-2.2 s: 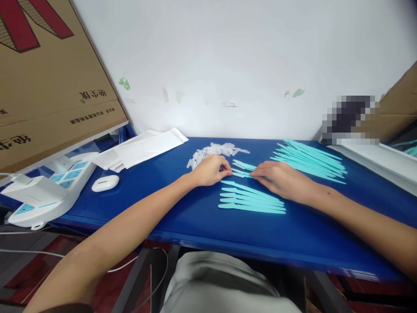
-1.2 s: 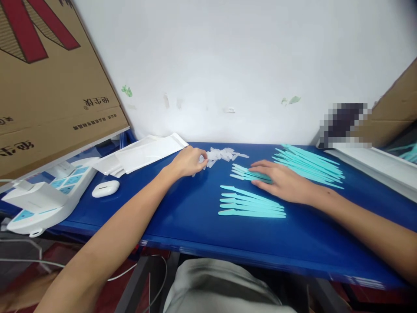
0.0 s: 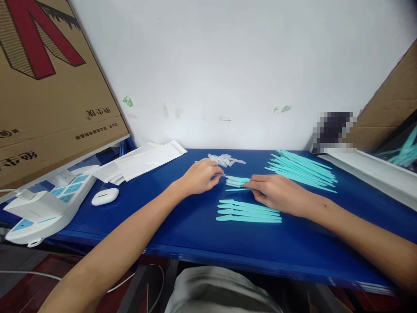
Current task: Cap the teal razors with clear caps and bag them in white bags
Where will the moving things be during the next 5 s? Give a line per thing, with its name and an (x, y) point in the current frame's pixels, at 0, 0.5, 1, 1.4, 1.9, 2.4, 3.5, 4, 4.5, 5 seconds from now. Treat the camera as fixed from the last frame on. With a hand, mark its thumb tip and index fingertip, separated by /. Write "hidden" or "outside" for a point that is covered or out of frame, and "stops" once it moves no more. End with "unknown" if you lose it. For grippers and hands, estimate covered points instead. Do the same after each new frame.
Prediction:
teal razor: (245, 188) (249, 173) (248, 176) (245, 176) hidden hidden hidden hidden hidden hidden
teal razor: (248, 204) (248, 204) (248, 204) (248, 204) (248, 204) (242, 204) (246, 183) (245, 177) stops
clear razor cap: (223, 176) (230, 172) (233, 174) hidden hidden hidden hidden hidden hidden hidden
clear razor cap: hidden hidden hidden hidden hidden hidden (221, 164) (229, 174) (228, 171) (231, 174)
left hand: (219, 176)/(222, 176) (224, 174)/(231, 172) (234, 173)/(236, 156) (227, 169)/(233, 160) (211, 172)/(215, 170) (222, 170)/(224, 171) (228, 170)/(225, 165) (226, 173)/(228, 173) (225, 175)/(226, 172) (228, 175)/(227, 176)
right hand: (255, 191)/(247, 193) (255, 176)/(246, 174) (253, 180)/(242, 176) (253, 178)/(245, 176) (250, 181)/(244, 179) (246, 204)/(243, 208) (251, 186)/(240, 180) (254, 180)/(245, 176) stops

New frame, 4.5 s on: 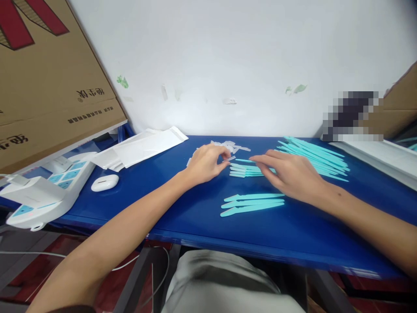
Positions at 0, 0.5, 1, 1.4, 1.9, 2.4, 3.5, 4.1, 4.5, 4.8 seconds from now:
teal razor: (253, 197) (253, 197) (253, 197) (253, 197) (253, 197) (252, 180) (254, 180) (253, 181) hidden hidden
clear razor cap: hidden hidden hidden hidden hidden hidden (223, 167) (230, 166) (237, 168) hidden
left hand: (228, 162)/(229, 159) (232, 162)/(231, 163) (230, 159)/(230, 160) (230, 161)/(230, 162) (237, 161)/(238, 158) (209, 158)/(209, 157) (217, 167)/(223, 168) (228, 167)/(227, 168) (240, 169)/(238, 168) (208, 153)/(210, 154)
right hand: (262, 164)/(250, 160) (262, 165)/(251, 161) (262, 166)/(252, 163) (262, 165)/(252, 161) (257, 171)/(249, 169) (254, 176)/(246, 176) (258, 178)/(257, 181) (261, 175)/(257, 176) (258, 175)/(252, 176) (254, 181)/(253, 182)

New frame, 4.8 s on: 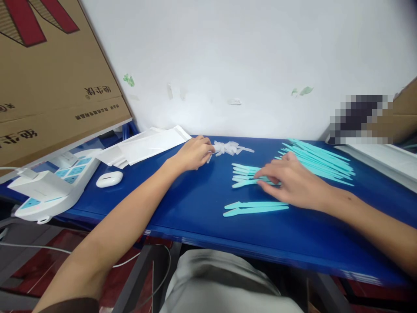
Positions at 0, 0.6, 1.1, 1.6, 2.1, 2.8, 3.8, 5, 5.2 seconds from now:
teal razor: (256, 204) (256, 203) (253, 176) (258, 165) (260, 161) (257, 167) hidden hidden hidden
teal razor: (256, 210) (256, 209) (253, 178) (259, 166) (261, 163) (257, 168) (258, 164) (262, 161) (263, 159)
clear razor cap: hidden (227, 167) (225, 166) (233, 158) (236, 158) (240, 164) hidden hidden hidden
clear razor cap: hidden hidden hidden hidden hidden hidden (202, 163) (207, 185) (214, 175)
left hand: (212, 152)/(214, 154) (220, 166)/(224, 168) (220, 164)/(222, 166) (228, 159)/(233, 155) (232, 161)/(234, 159) (240, 166)/(242, 166) (201, 165)/(196, 167) (206, 191)/(207, 184) (215, 178)/(212, 178)
right hand: (258, 182)/(256, 183) (259, 209)/(259, 211) (259, 182)/(254, 182) (267, 165)/(265, 168) (272, 161)/(271, 167) (264, 170)/(261, 171) (260, 169)/(264, 173) (264, 163)/(263, 167) (265, 162)/(263, 165)

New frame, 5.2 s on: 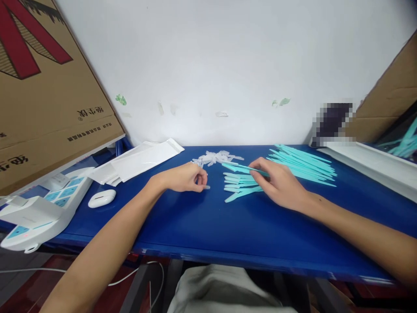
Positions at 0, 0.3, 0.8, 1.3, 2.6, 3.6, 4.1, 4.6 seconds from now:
clear razor cap: (207, 187) (215, 161) (220, 163) (226, 165) hidden hidden hidden hidden
bunch of capped teal razors: (244, 184) (244, 184) (244, 184) (244, 184) (248, 186) (273, 166) (263, 166) (275, 161)
white bag: (148, 158) (148, 158) (148, 158) (148, 158) (148, 158) (151, 156) (195, 135) (221, 182)
left hand: (207, 190)/(205, 190) (211, 162)/(216, 164) (220, 167)/(220, 166) (223, 168)/(222, 166) (213, 166)/(210, 172) (171, 153)/(160, 139) (208, 150)/(185, 110) (228, 198)/(229, 159)
right hand: (252, 172)/(251, 175) (252, 173)/(250, 174) (253, 172)/(250, 171) (254, 169)/(250, 169) (258, 192)/(240, 173) (250, 169)/(265, 174) (241, 175)/(257, 181) (269, 164)/(271, 166)

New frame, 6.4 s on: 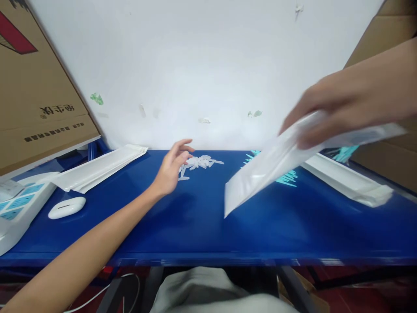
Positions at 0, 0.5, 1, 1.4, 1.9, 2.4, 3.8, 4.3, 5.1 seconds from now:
white bag: hidden (340, 156) (337, 160) (318, 165) stops
bunch of uncapped teal razors: hidden hidden hidden (260, 168) (264, 173) (243, 186) (217, 203) stops
left hand: (187, 152)/(191, 141) (152, 153)/(148, 145) (140, 161)/(132, 156) (137, 159)/(130, 152) (141, 163)/(133, 154) (143, 156)/(138, 151) (197, 184)/(198, 185) (204, 210)/(209, 183) (207, 204)/(209, 179)

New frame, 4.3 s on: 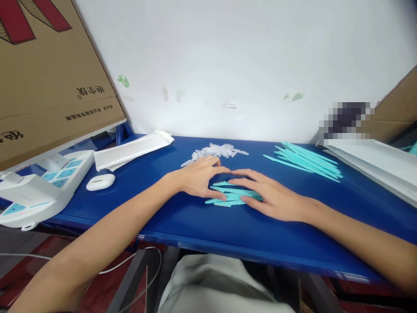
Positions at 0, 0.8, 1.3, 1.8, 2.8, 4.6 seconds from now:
bunch of uncapped teal razors: (235, 195) (235, 194) (240, 194) (241, 194) (243, 200) (243, 200)
teal razor: (287, 163) (287, 163) (277, 160) (268, 167) (250, 179) (249, 184)
left hand: (227, 200)/(232, 173) (230, 194)/(231, 169) (230, 187)/(230, 176) (234, 209)/(238, 185) (234, 197)/(240, 176) unknown
right hand: (244, 199)/(228, 184) (244, 197)/(230, 195) (277, 166)/(272, 161) unknown

